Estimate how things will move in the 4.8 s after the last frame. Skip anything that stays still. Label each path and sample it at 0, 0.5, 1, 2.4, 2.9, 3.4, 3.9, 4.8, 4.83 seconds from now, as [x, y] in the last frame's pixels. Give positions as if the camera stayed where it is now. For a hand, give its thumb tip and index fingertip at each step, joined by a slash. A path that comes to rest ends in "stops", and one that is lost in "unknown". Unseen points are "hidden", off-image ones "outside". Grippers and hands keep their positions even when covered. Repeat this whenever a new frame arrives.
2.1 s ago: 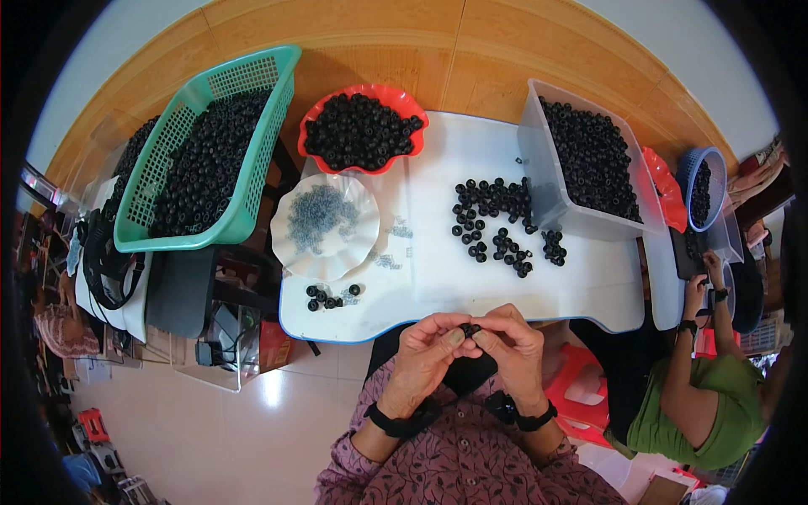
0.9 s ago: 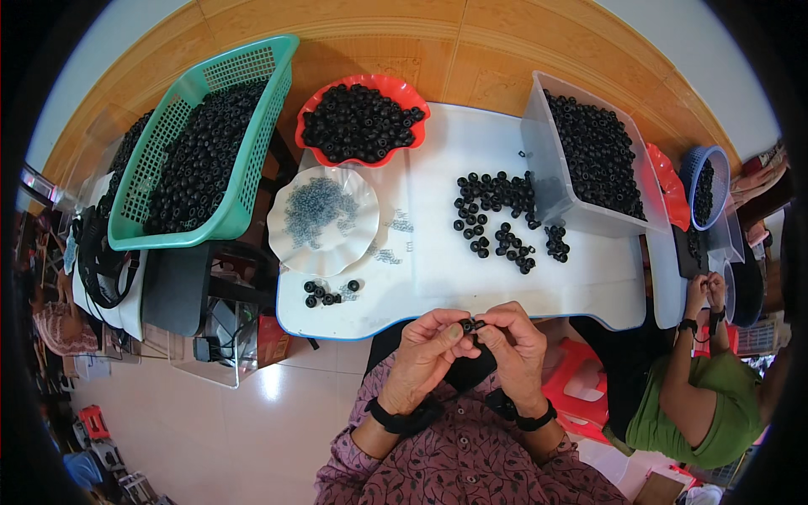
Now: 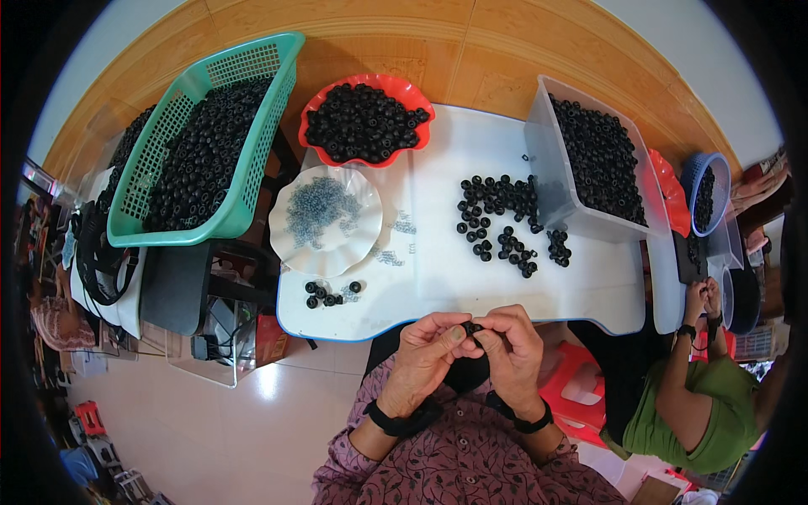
round black plastic cord-lock bead: [468, 328] [468, 330] [472, 329] [462, 332] [456, 332] [450, 332] [427, 266] hidden hidden
left hand: [456, 331]/[465, 315] [458, 333]/[463, 316] [462, 332]/[465, 320] [457, 336]/[463, 322] [446, 328]/[459, 323] [429, 326]/[453, 319] [415, 255]/[426, 257] [430, 280]/[441, 278] [434, 286]/[445, 283]
right hand: [480, 330]/[482, 320] [480, 330]/[482, 321] [481, 330]/[485, 319] [440, 351]/[459, 310] [430, 365]/[459, 310] [436, 369]/[469, 308] [463, 342]/[484, 309] [518, 305]/[521, 296] [523, 300]/[526, 293]

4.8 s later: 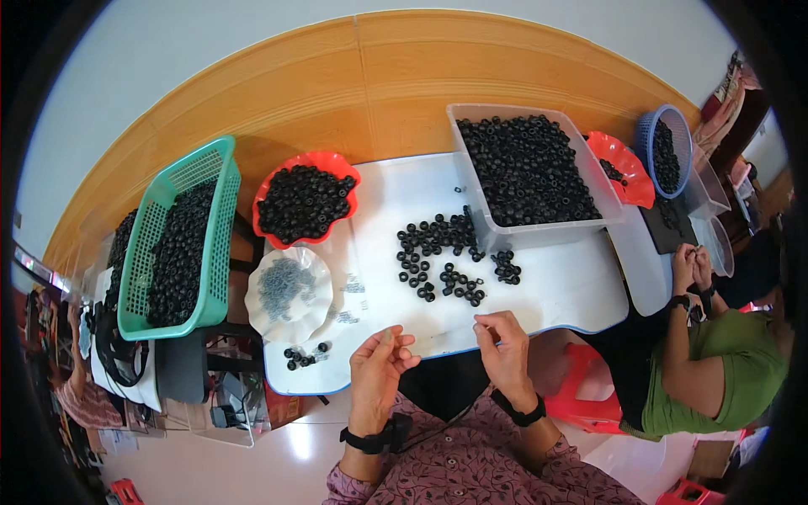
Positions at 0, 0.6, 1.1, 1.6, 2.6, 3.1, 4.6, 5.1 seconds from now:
round black plastic cord-lock bead: [429, 297] [429, 297] [433, 297] [418, 315] [363, 350] [343, 351] [374, 366] [382, 369]
small black plastic plunger: hidden hidden hidden [454, 313] [435, 308] stops
left hand: [388, 334]/[400, 329] [422, 334]/[427, 331] [437, 307]/[434, 294] [423, 322]/[420, 312] [361, 350]/[370, 339] [342, 351]/[352, 339] [371, 364]/[380, 352] [378, 365]/[388, 355]
right hand: [479, 328]/[480, 321] [497, 291]/[485, 277] [495, 289]/[494, 283] [459, 320]/[459, 309] [394, 324]/[388, 316] [379, 310]/[376, 299] [393, 364]/[391, 357] [396, 368]/[394, 361]

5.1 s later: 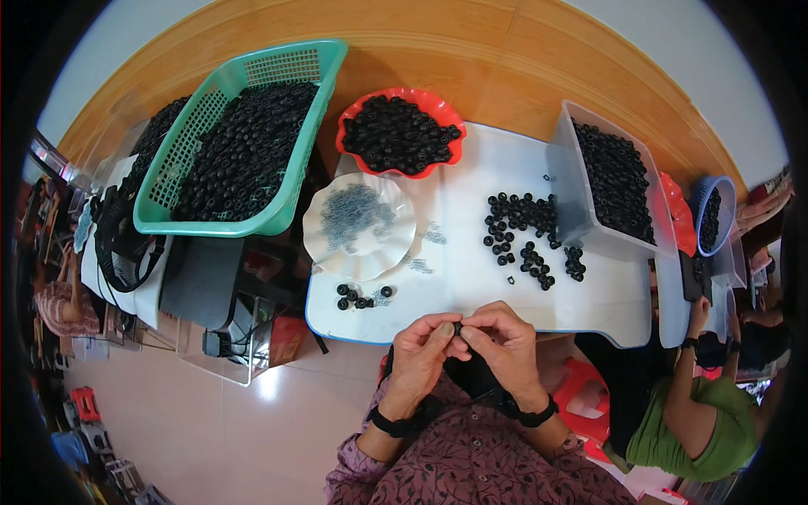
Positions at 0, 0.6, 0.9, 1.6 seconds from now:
small black plastic plunger: [511, 279] [511, 279] [507, 282] [500, 308]
left hand: [446, 324]/[457, 316] [455, 328]/[465, 319] [455, 324]/[465, 316] [461, 318]/[473, 311]
right hand: [469, 331]/[469, 323] [519, 290]/[517, 281] [513, 287]/[511, 277] [503, 316]/[499, 302]

